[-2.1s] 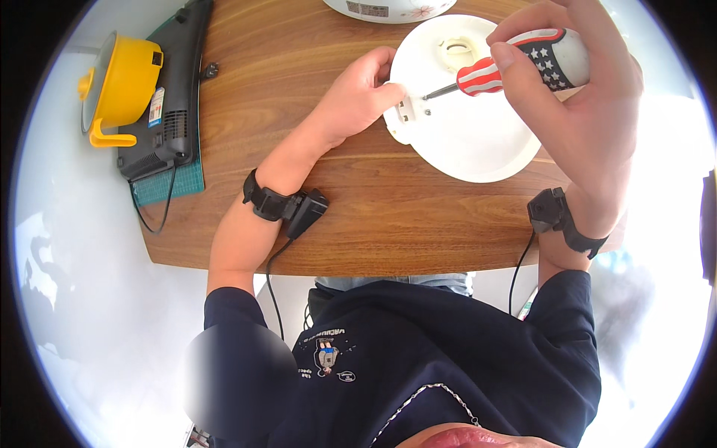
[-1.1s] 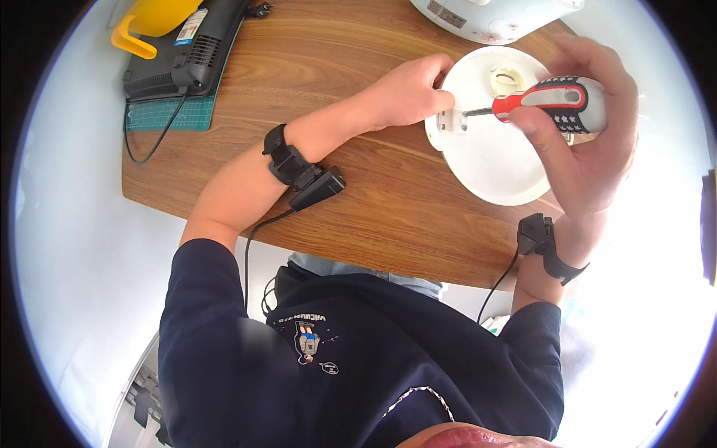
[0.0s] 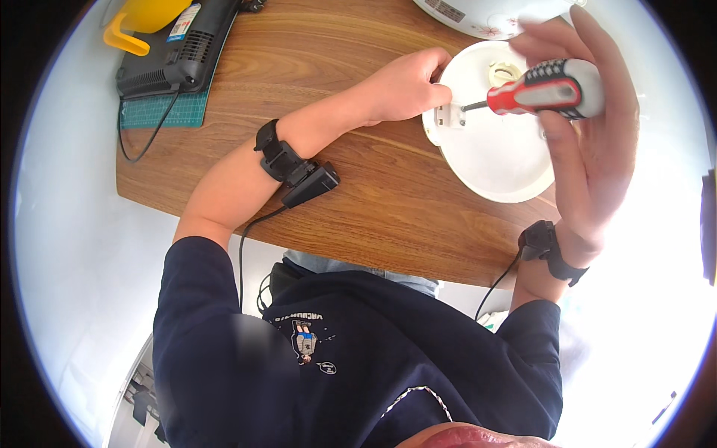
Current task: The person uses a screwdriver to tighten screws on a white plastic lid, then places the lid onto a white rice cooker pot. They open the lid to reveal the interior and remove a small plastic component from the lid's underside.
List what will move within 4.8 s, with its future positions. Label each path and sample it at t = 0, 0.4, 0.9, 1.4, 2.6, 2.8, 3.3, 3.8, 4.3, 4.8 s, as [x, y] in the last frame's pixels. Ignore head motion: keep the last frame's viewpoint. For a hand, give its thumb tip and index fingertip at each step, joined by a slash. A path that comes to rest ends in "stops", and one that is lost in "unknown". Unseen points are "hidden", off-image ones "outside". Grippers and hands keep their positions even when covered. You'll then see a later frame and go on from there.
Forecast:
stars-and-stripes screwdriver: [538, 92] [532, 100] [528, 97] [525, 111] [520, 93] [524, 91] [536, 81] [530, 88] [537, 78] [560, 62]
right hand: [530, 101]/[566, 13] [512, 124]/[550, 36] [500, 135]/[543, 28] [527, 126]/[537, 53] [503, 112]/[528, 38] [512, 101]/[535, 35] [528, 96]/[552, 28] [520, 80]/[547, 12] [521, 39]/outside [538, 70]/[567, 9]

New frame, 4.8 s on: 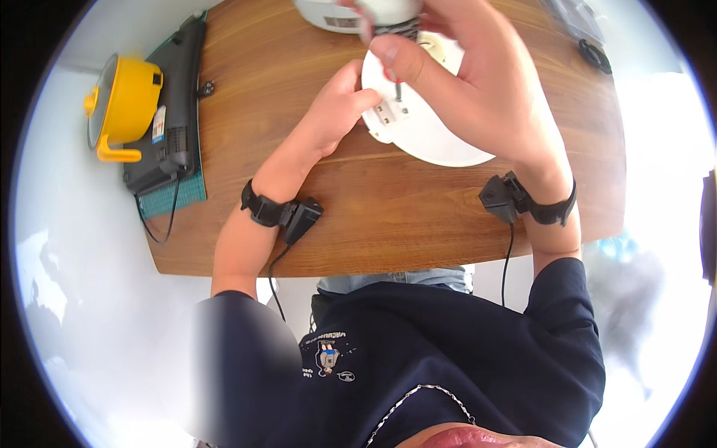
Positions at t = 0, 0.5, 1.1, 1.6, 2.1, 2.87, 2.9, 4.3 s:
stars-and-stripes screwdriver: [394, 28] [396, 34] [376, 57] [404, 37] [602, 46] hidden hidden hidden
white plastic outer lid: [431, 99] [426, 95] [432, 99] [434, 96] [447, 90] [442, 96] [443, 95] [458, 82]
left hand: [379, 93]/[387, 72] [382, 81]/[384, 62] [381, 87]/[384, 68] [379, 93]/[383, 71] [384, 93]/[390, 74] [381, 91]/[383, 69] [382, 92]/[384, 69] [370, 75]/[370, 42]
right hand: [384, 49]/outside [360, 67]/[366, 8] [383, 81]/[334, 21] [412, 48]/outside [618, 11]/outside [466, 27]/[469, 19] [467, 28]/[469, 19] outside

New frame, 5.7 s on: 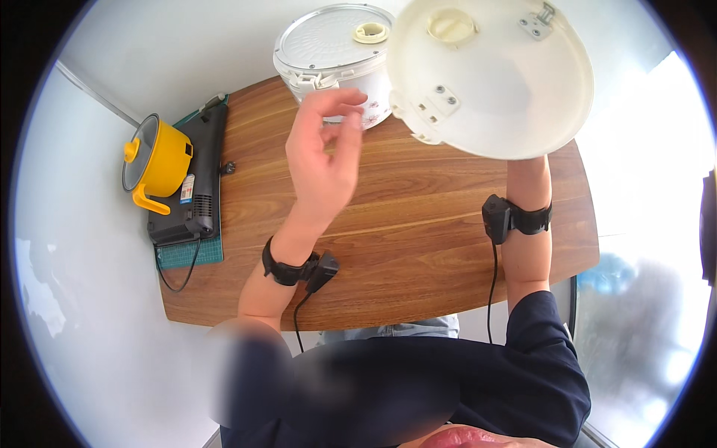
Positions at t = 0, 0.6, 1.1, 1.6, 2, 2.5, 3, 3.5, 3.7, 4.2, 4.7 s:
white plastic outer lid: [488, 69] [408, 34] [362, 23] [351, 16] [342, 30] [341, 35] [341, 36] [339, 40] [339, 41] [340, 45] [336, 36]
white rice cooker body: [339, 74] [339, 74] [339, 74] [339, 74] [339, 74] [339, 74] [339, 74] [339, 74] [339, 74] [339, 74] [334, 92]
left hand: [369, 123]/[358, 90] [380, 122]/[364, 78] [297, 44]/[335, 28] [252, 45]/[264, 30] [282, 44]/[287, 32] [289, 47]/[286, 39] [297, 48]/[280, 39] [297, 51]/[280, 41] [295, 52]/[279, 41] [293, 54]/[280, 43] [291, 54]/[278, 50]
right hand: [495, 51]/[493, 38] [484, 59]/[493, 24] outside outside outside/[308, 9] [343, 6]/[307, 15] [345, 6]/[307, 16] [342, 10]/[310, 18] [340, 10]/[311, 17] [338, 11]/[313, 15] outside

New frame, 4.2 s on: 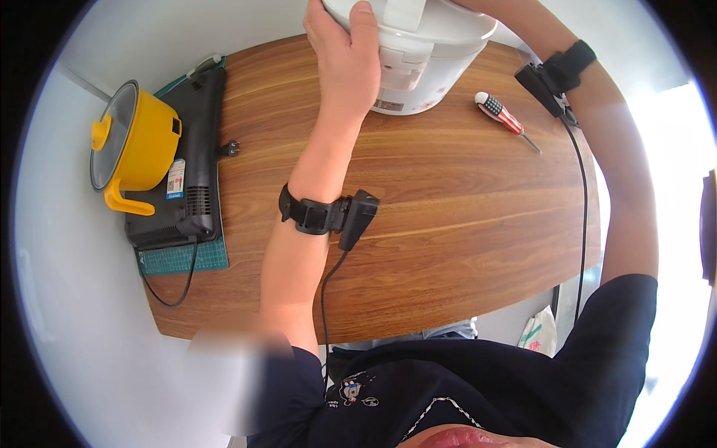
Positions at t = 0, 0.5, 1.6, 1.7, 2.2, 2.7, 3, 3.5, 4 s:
white plastic outer lid: [409, 11] outside [416, 52] [425, 60] [399, 62] [364, 65] [389, 70] [387, 83] [392, 86]
white rice cooker body: [414, 73] [411, 68] [405, 131] [407, 140] [416, 138] [389, 142] [417, 146] stops
left hand: [356, 8]/outside [354, 6]/[318, 1] outside [390, 7]/outside [276, 63]/[287, 19] [242, 22]/[268, 1] [256, 54]/[280, 11] [271, 72]/[288, 24] [267, 72]/[294, 22]
right hand: outside outside [511, 130]/[488, 94] [510, 139]/[495, 105] [501, 31]/[454, 10] [511, 92]/[493, 53] [502, 15]/outside [472, 21]/outside [474, 22]/outside

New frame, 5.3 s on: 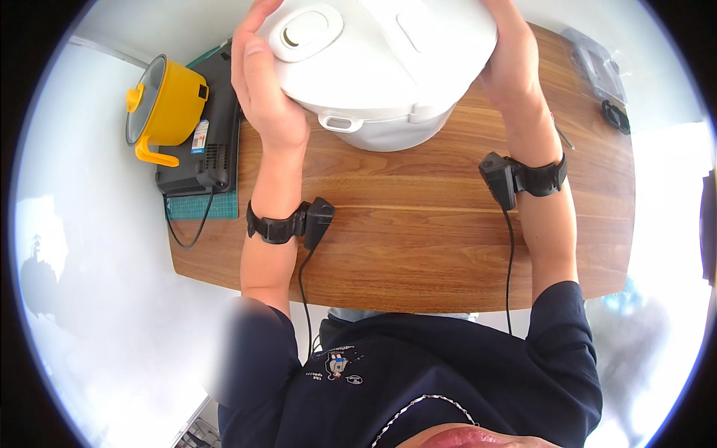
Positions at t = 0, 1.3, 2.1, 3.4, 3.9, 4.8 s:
white plastic outer lid: [379, 43] outside outside outside outside outside
white rice cooker body: [390, 119] [384, 84] stops
hinged metal inner lid: hidden [378, 31] [378, 31] [375, 29] [375, 16] [368, 15]
left hand: [251, 38]/outside [317, 64]/[326, 40] [309, 42]/[311, 15] [364, 113]/[370, 84] [354, 96]/[364, 66] [360, 84]/[388, 50]

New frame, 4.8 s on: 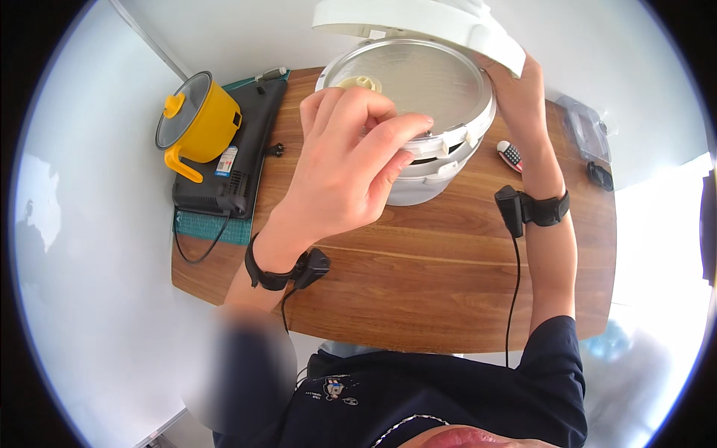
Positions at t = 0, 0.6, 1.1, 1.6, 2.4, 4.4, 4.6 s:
white plastic outer lid: [423, 20] [396, 27] [395, 31] [410, 24] [416, 21] outside outside
hinged metal inner lid: [408, 92] [401, 82] [404, 69] [411, 59] [403, 40] [400, 14] [388, 16]
left hand: [395, 148]/[423, 127] [400, 147]/[354, 82] [393, 113]/[288, 25] [377, 89]/[336, 8] [316, 60]/outside outside [335, 12]/outside
right hand: [479, 53]/[473, 36] [457, 22]/[447, 14] [461, 15]/[445, 7] [475, 29]/[449, 1] [489, 55]/[446, 9] outside outside

